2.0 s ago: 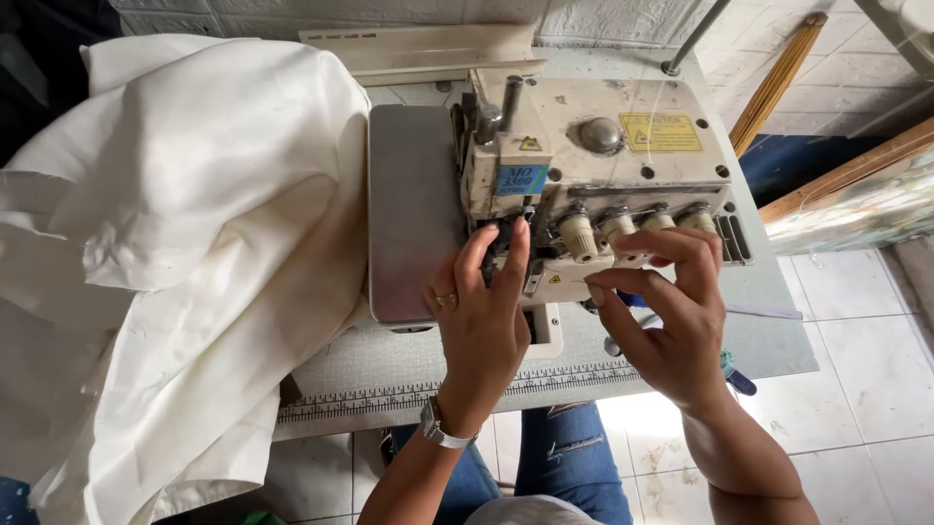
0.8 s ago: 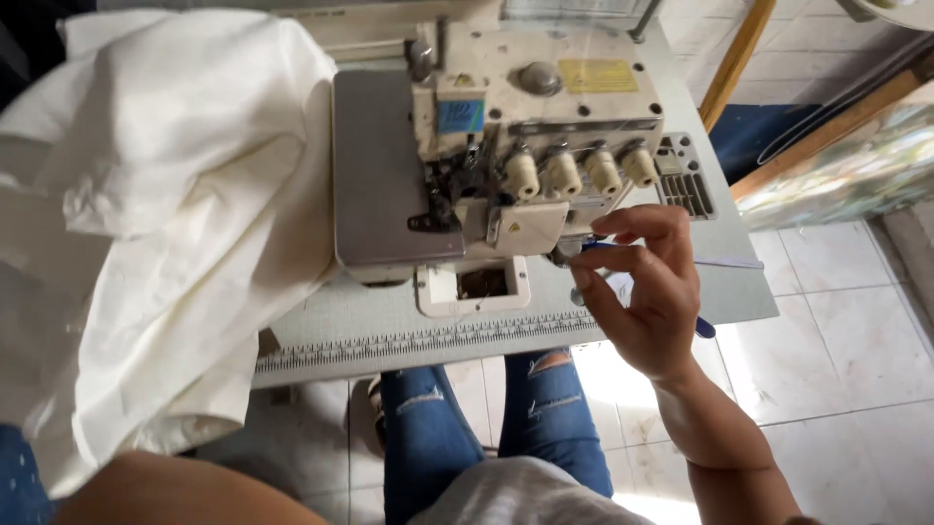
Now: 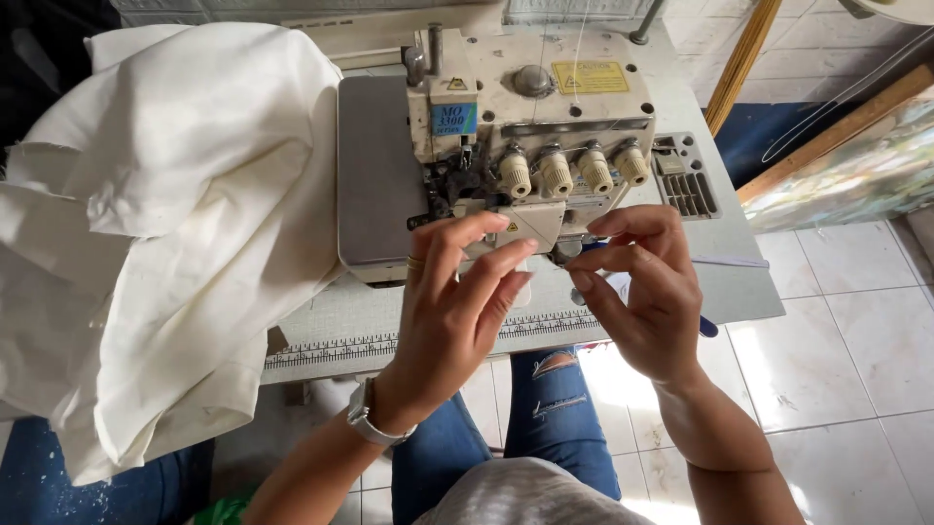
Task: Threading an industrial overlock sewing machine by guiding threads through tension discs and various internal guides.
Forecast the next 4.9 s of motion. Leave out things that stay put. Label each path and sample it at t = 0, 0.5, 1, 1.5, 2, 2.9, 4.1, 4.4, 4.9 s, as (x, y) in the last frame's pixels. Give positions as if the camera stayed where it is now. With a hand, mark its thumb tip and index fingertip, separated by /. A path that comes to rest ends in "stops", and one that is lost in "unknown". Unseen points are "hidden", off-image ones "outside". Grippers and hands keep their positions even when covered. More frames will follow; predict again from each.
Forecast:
blue thread snips: (705, 325) (705, 325) (705, 325) (705, 325) (668, 287) (573, 331) (575, 316) (610, 305) (610, 312)
white sewing thread: (563, 265) (525, 257) (502, 269) (485, 262) (525, 270) (556, 286) (536, 287) (509, 290) (444, 308)
left hand: (522, 272)/(527, 242) (481, 256)/(491, 263) (489, 268)/(489, 270) (488, 274)/(498, 243) (518, 274)/(527, 267) (548, 294)/(557, 285) (529, 294)/(535, 287) (541, 336)/(539, 333) (429, 309)/(438, 320)
right hand: (578, 273)/(575, 267) (548, 274)/(546, 270) (514, 273)/(512, 269) (500, 261)/(496, 259) (669, 280)/(682, 265) (587, 314)/(564, 307) (581, 311)/(578, 294) (601, 304)/(602, 283) (450, 314)/(450, 307)

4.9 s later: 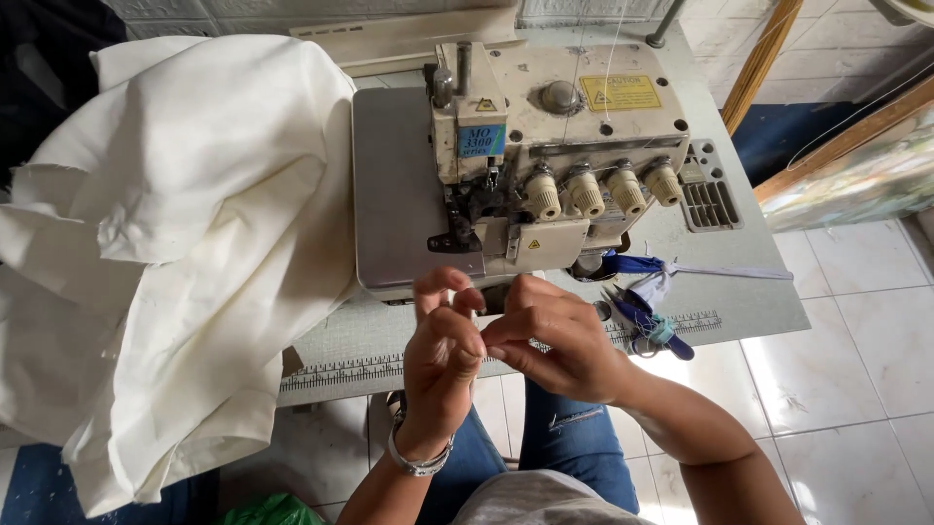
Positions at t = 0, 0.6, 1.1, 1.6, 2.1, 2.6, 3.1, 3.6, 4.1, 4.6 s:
white sewing thread: (485, 347) (456, 206) (461, 186) (473, 176) (469, 175) (466, 175) (463, 169) (474, 174) (477, 176) (420, 279)
left hand: (471, 351)/(478, 358) (411, 231)/(420, 222) (424, 225)/(432, 211) (453, 192)/(456, 194) (450, 193)/(452, 196) (449, 193)/(452, 196) (440, 183)/(445, 173) (446, 170)/(458, 175) (463, 187)/(458, 190) (394, 297)/(385, 301)
right hand: (492, 354)/(491, 345) (491, 192)/(497, 191) (491, 162)/(487, 160) (489, 159)/(489, 159) (489, 157)/(488, 157) (484, 159)/(484, 159) (478, 166)/(488, 167) (481, 163)/(491, 169) (487, 172)/(495, 166) (543, 301)/(537, 295)

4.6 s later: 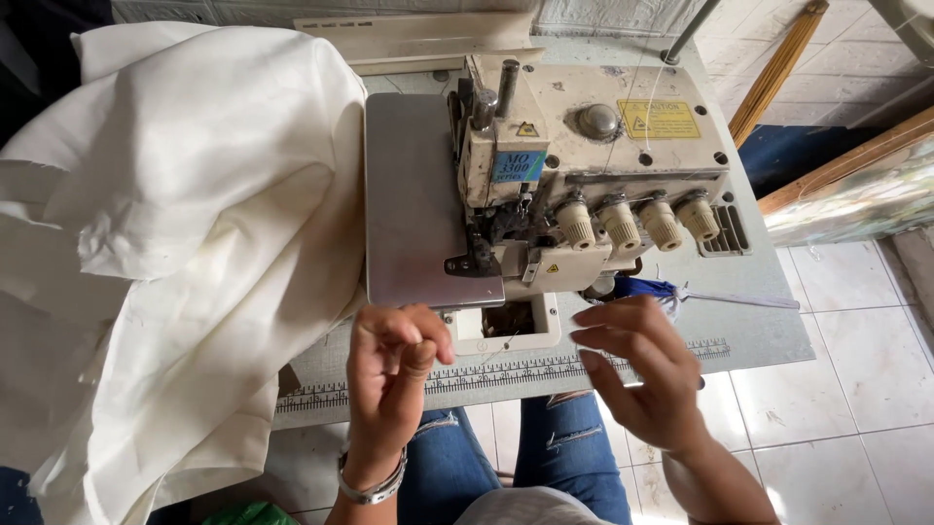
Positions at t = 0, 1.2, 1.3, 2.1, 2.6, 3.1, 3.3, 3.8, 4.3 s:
white sewing thread: (455, 324) (478, 294) (478, 294) (486, 371) (498, 376) (492, 414) (501, 425) (498, 354) (487, 361)
left hand: (426, 344)/(414, 348) (440, 342)/(432, 341) (440, 341)/(431, 339) (483, 396)/(475, 400) (495, 423)/(488, 431) (479, 443)/(474, 441) (454, 413)/(458, 400) (464, 390)/(470, 359) (474, 365)/(473, 363)
right hand: (584, 349)/(578, 342) (513, 221)/(521, 204) (512, 219)/(523, 209) (503, 358)/(485, 342) (520, 375)/(511, 361) (506, 430)/(503, 423) (516, 434)/(512, 431) (535, 352)/(528, 356) (505, 361)/(501, 360)

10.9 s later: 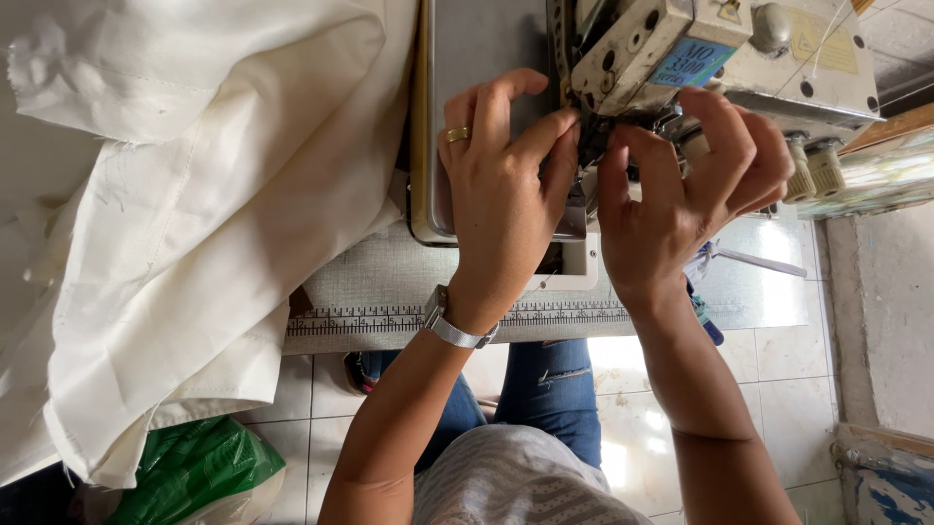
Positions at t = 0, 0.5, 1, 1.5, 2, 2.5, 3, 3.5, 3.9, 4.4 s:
blue thread snips: (703, 316) hidden hidden hidden hidden hidden hidden (656, 275) (673, 337) (591, 331)
white sewing thread: (598, 125) (594, 126) (594, 127) (585, 128) (586, 122) (579, 114) (575, 116) hidden hidden hidden
left hand: (573, 126)/(578, 128) (568, 128)/(573, 126) (569, 128)/(573, 127) (561, 126)/(567, 130) (551, 116)/(555, 123) (548, 108)/(547, 117) (539, 110)/(545, 123) (558, 137)/(563, 123) (627, 368)/(630, 323) (598, 360)/(590, 320)
right hand: (640, 122)/(621, 141) (623, 140)/(629, 135) (627, 125)/(624, 140) (604, 128)/(619, 131) (613, 129)/(628, 128) (621, 126)/(619, 127) (605, 136)/(623, 127) (641, 277)/(675, 248) (698, 325)/(697, 308) (641, 341)/(626, 314)

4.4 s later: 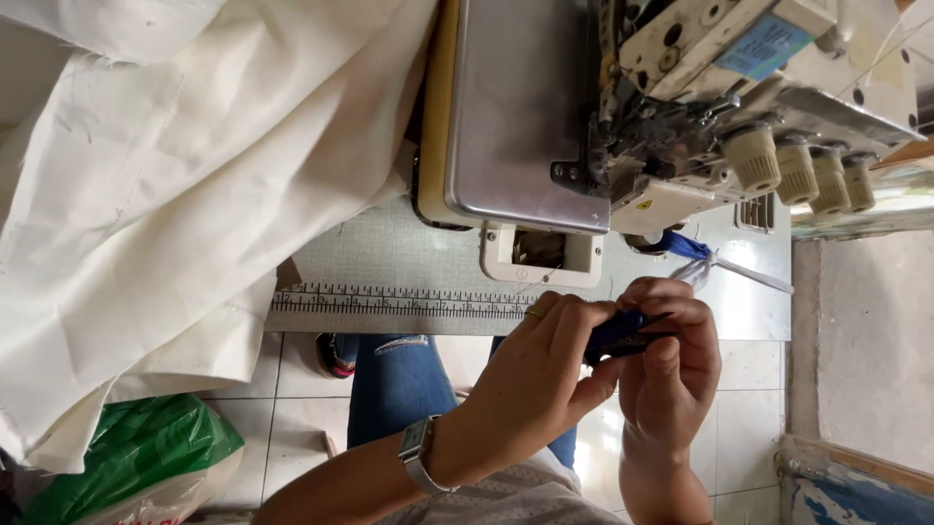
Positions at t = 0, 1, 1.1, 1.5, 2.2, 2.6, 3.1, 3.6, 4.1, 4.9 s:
blue thread snips: (620, 331) (544, 93) (547, 94) (549, 92) (536, 109) (551, 215) (633, 287) (702, 302) (722, 299) (722, 299)
white sewing thread: hidden hidden hidden hidden hidden hidden hidden (701, 125) (634, 276) (631, 232)
left hand: (616, 362)/(614, 319) (582, 74)/(561, 88) (576, 77)/(560, 90) (584, 73)/(574, 76) (573, 82)/(561, 82) (535, 192)/(534, 186) (655, 235)/(639, 179) (686, 125)/(666, 141) (623, 281)/(615, 290) (657, 130)/(679, 116)
right hand: (670, 346)/(650, 316) (563, 288)/(556, 281) (562, 288)/(554, 280) (561, 286)/(554, 279) (563, 288)/(556, 280) (604, 291)/(601, 284) (689, 295)/(673, 291) (753, 306)/(768, 300) (670, 299)/(638, 274) (615, 245)/(610, 258)

